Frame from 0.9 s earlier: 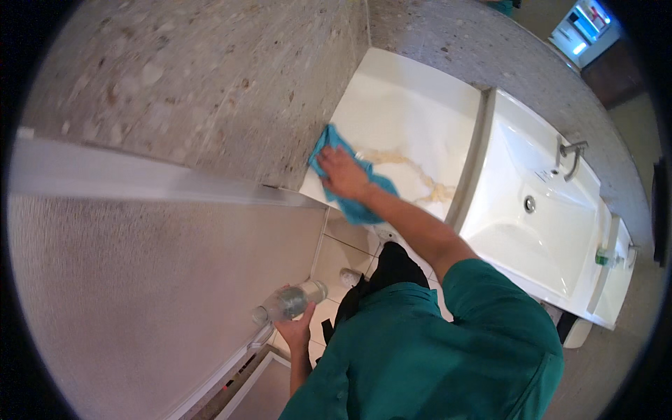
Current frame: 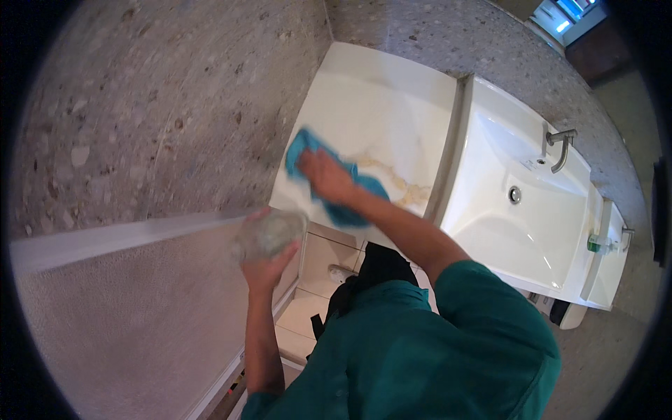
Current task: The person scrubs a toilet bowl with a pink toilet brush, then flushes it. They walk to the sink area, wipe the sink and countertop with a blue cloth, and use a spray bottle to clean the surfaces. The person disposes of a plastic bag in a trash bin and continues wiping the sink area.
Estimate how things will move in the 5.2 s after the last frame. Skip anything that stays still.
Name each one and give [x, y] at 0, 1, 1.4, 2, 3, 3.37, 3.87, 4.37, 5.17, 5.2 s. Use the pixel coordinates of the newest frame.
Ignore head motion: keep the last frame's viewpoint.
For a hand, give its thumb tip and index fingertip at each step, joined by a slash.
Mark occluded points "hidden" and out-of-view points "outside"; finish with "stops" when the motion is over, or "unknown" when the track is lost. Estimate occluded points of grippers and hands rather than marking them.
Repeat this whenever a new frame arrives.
blue cleaning cloth: [336, 183] [347, 187] [342, 227] [419, 122] [327, 290] [306, 402] outside outside outside outside
clear plastic soap bottle: [269, 235] [276, 151] [323, 83] [327, 80] hidden hidden hidden hidden hidden hidden
left hand: [298, 245]/[262, 215] [308, 165]/[281, 145] [346, 92]/[314, 81] [327, 125]/[305, 110] outside [391, 419]/[393, 415] [439, 386]/[437, 386] outside outside outside
right hand: [319, 178]/[306, 163] [298, 184]/[287, 170] [311, 235]/[294, 221] [409, 99]/[409, 82] [304, 294]/[305, 290] [295, 414]/[300, 411] outside outside outside outside

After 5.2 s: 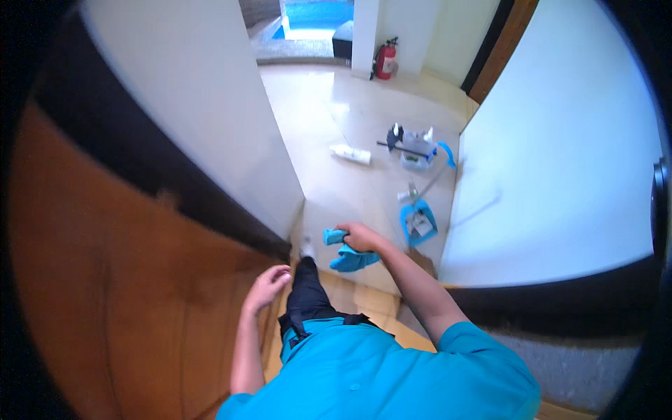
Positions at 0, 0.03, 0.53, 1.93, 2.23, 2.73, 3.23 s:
blue cleaning cloth: [351, 254] [345, 245] [336, 115] [392, 91] [398, 131] [414, 137] [414, 137]
left hand: [291, 283]/[290, 275] [289, 265]/[288, 256] [312, 109]/[313, 101] [336, 38]/[336, 40] [358, 34]/[354, 36] [370, 36]/[365, 38] [362, 32]/[358, 34]
right hand: [354, 250]/[343, 244] [344, 235]/[333, 229] [334, 105]/[324, 103] [394, 94]/[392, 105] [398, 135]/[394, 145] [398, 142]/[393, 149] [336, 111]/[333, 115]

